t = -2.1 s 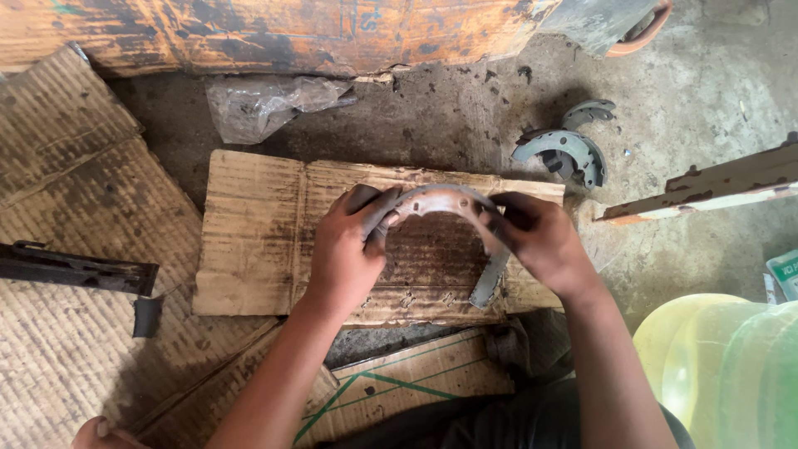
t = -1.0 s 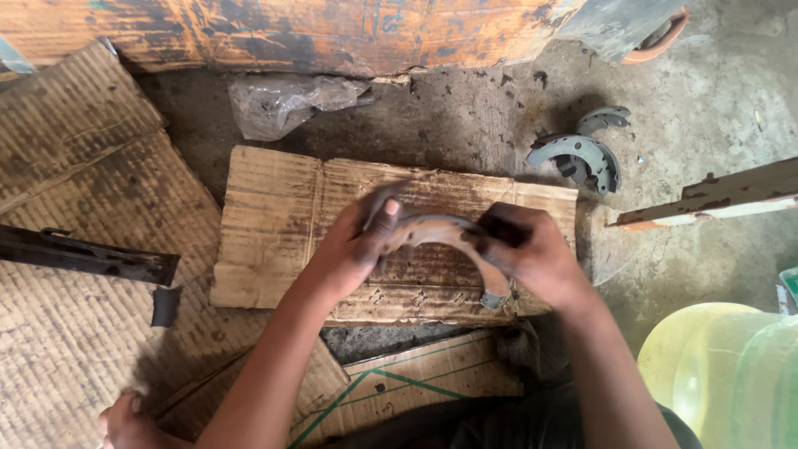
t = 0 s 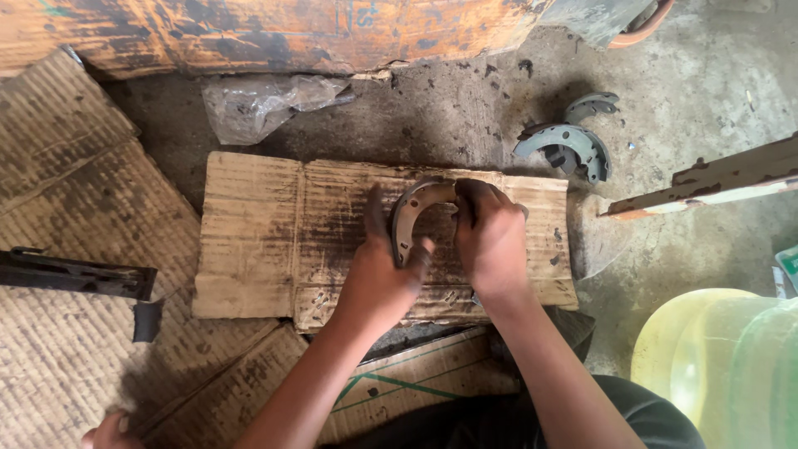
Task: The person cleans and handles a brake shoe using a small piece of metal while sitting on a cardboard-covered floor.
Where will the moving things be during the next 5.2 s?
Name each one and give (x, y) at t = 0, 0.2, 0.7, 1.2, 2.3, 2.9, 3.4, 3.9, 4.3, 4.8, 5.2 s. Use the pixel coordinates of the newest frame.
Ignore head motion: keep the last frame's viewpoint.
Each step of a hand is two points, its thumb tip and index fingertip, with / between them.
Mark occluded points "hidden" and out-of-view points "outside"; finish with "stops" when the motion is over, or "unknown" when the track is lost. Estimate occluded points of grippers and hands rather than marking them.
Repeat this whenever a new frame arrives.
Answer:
rusty curved brake shoe: (411, 206) (420, 213) (422, 218) (419, 216) (420, 213) (420, 213) (419, 216) (421, 216) (423, 211) stops
small dark scraping piece: (466, 203) (471, 208) (473, 208) (443, 216) (429, 224) (438, 220) (434, 226) (458, 209) (459, 211) (456, 208) (470, 200)
left hand: (419, 241)/(365, 198) (436, 284)/(382, 180) (435, 296)/(414, 203) (422, 292)/(398, 227) (417, 284)/(400, 204) (409, 293)/(397, 225) (416, 294)/(399, 234) (427, 294)/(401, 235) (430, 295)/(398, 244) (422, 297)/(399, 233) (425, 294)/(395, 248)
right hand: (468, 200)/(458, 190) (465, 199)/(463, 198) (469, 199)/(462, 185) (456, 228)/(440, 196) (448, 233)/(425, 202) (445, 245)/(445, 211) (438, 233)/(433, 211) (458, 210)/(454, 186) (452, 209)/(451, 186) (450, 208)/(447, 194) (461, 192)/(461, 180)

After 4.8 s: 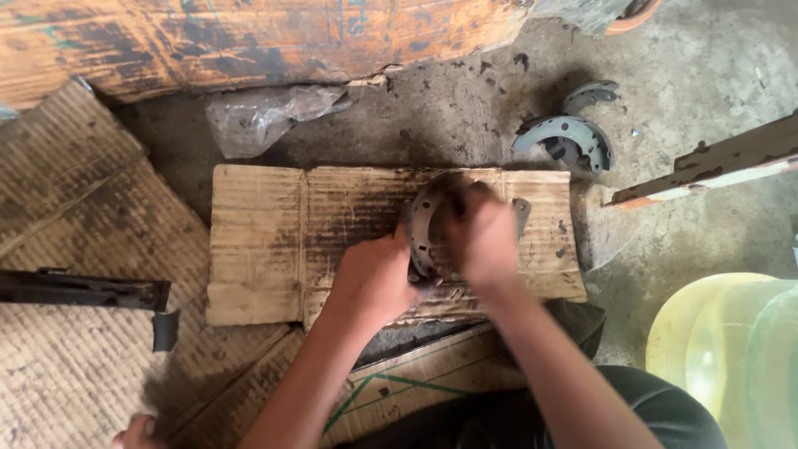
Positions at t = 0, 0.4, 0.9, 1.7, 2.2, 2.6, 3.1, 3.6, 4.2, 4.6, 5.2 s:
small dark scraping piece: (456, 206) (470, 197) (443, 220) (466, 203) (448, 206) (441, 207) (458, 199) (465, 197) (480, 190) (436, 228) (452, 211)
left hand: (426, 294)/(401, 232) (429, 291)/(399, 247) (437, 291)/(420, 197) (434, 285)/(411, 177) (423, 286)/(409, 176) (428, 277)/(410, 177) (433, 284)/(414, 178) (406, 286)/(409, 180) (417, 282)/(410, 178) (422, 281)/(414, 172) (420, 289)/(411, 171)
right hand: (450, 206)/(447, 192) (462, 189)/(461, 178) (437, 222)/(426, 205) (457, 198)/(453, 181) (446, 211)/(440, 194) (442, 216)/(433, 184) (458, 200)/(443, 181) (454, 186)/(447, 174) (464, 185)/(461, 173) (436, 231)/(422, 212) (451, 216)/(436, 187)

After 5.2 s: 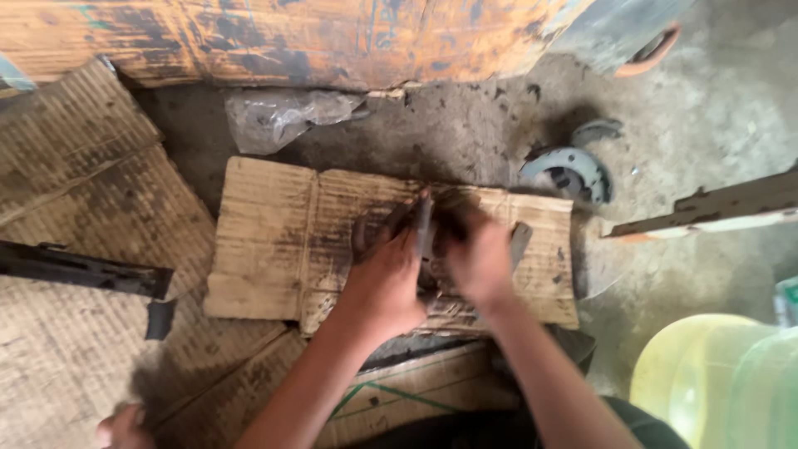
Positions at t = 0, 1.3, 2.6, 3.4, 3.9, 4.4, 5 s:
small dark scraping piece: (454, 226) (461, 210) (476, 205) (459, 220) (456, 219) (469, 225) (471, 224)
left hand: (417, 301)/(418, 183) (436, 298)/(417, 189) (438, 295)/(425, 190) (432, 294)/(418, 189) (423, 300)/(419, 189) (433, 297)/(422, 193) (431, 299)/(424, 189)
right hand: (453, 230)/(440, 201) (449, 208)/(445, 196) (465, 203)/(464, 189) (455, 227)/(449, 205) (449, 218)/(440, 206) (460, 220)/(461, 205) (461, 214)/(460, 200)

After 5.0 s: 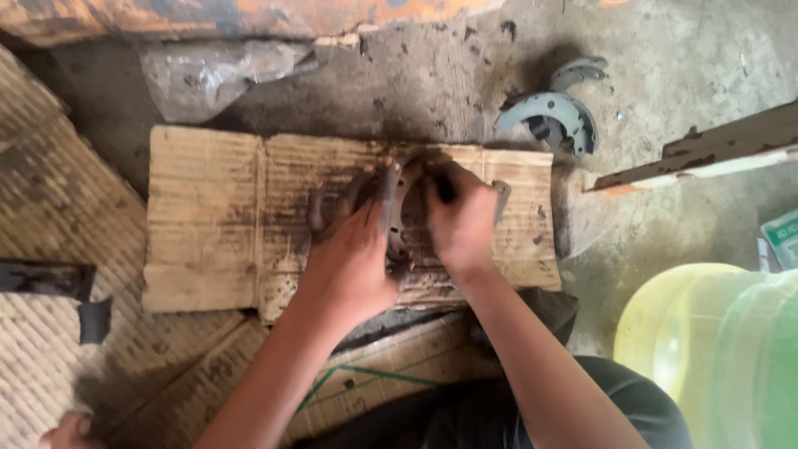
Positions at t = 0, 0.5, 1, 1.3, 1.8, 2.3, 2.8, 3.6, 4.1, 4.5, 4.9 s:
rusty curved brake shoe: (404, 185) (402, 179) (403, 184) (403, 183) (396, 184) (393, 188) (388, 187) (390, 181) (394, 186) (393, 186) (396, 178)
small dark scraping piece: (443, 188) (449, 181) (434, 188) (451, 175) (417, 191) (420, 201) (407, 210) (414, 207) (437, 179) (412, 208) (449, 172)
left hand: (404, 272)/(386, 153) (383, 266)/(386, 151) (404, 275)/(383, 153) (395, 280)/(383, 161) (400, 272)/(379, 154) (412, 273)/(380, 148) (402, 271)/(382, 160) (410, 265)/(380, 158) (403, 282)/(384, 174) (397, 255)/(381, 155) (403, 271)/(380, 164)
right hand: (431, 178)/(430, 163) (436, 172)/(437, 157) (426, 184)/(424, 167) (436, 167)/(435, 151) (412, 192)/(399, 170) (420, 192)/(394, 180) (412, 215)/(398, 187) (411, 214)/(405, 197) (426, 175)/(413, 164) (409, 208)/(401, 185) (437, 159)/(431, 154)

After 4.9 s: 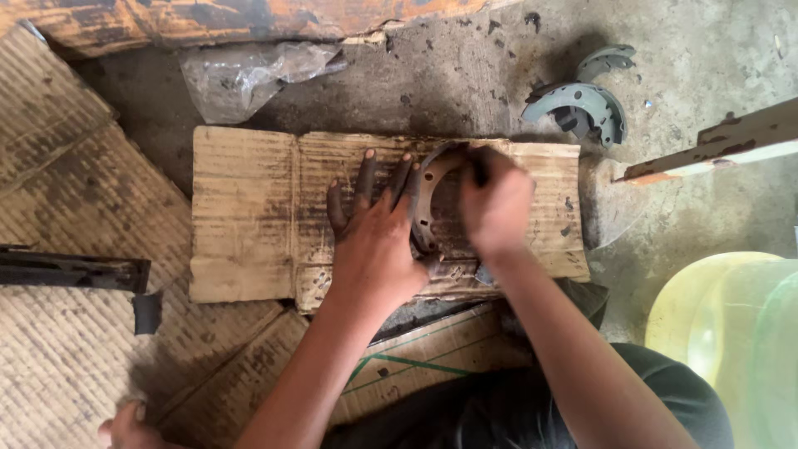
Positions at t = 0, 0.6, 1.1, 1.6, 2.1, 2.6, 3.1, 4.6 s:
small dark scraping piece: (479, 172) (441, 198) (448, 195) (491, 174) (468, 179) (455, 189) (470, 178) (492, 166)
left hand: (434, 270)/(411, 165) (421, 267)/(410, 169) (418, 271)/(414, 168) (432, 267)/(416, 168) (422, 271)/(408, 168) (430, 265)/(412, 159) stops
right hand: (467, 160)/(460, 154) (435, 196)/(427, 175) (441, 193)/(438, 177) (474, 165)/(468, 155) (456, 175)/(454, 162) (446, 185)/(437, 175) (458, 169)/(449, 157) (475, 158)/(470, 150)

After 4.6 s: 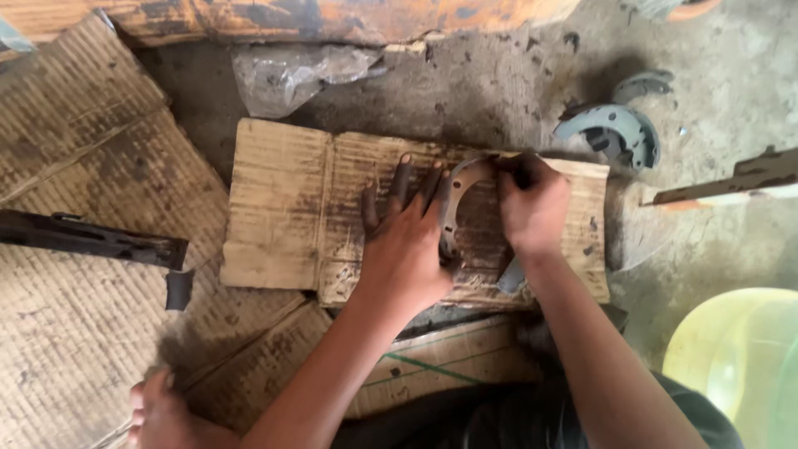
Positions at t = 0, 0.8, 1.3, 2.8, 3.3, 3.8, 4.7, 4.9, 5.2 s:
rusty curved brake shoe: (458, 185) (458, 181) (453, 177) (453, 221) (440, 198) (378, 170) (379, 152) (452, 197) (460, 349)
small dark scraping piece: (520, 177) (520, 176) (590, 146) (557, 135) (556, 132) (549, 138) (546, 140) (543, 138) (536, 141)
left hand: (449, 275)/(437, 180) (441, 267)/(440, 170) (437, 288)/(432, 187) (446, 249)/(439, 195) (459, 233)/(419, 192) (392, 188)/(360, 181) (332, 144)/(353, 175) (378, 193)/(397, 216) (408, 213)/(431, 232)
right hand: (503, 168)/(498, 159) (507, 169)/(515, 152) (563, 137)/(562, 128) (553, 141)/(549, 125) (556, 139)/(550, 122) (549, 144)/(543, 128) (546, 148)/(540, 133) (543, 145)/(538, 132) (535, 146)/(529, 132)

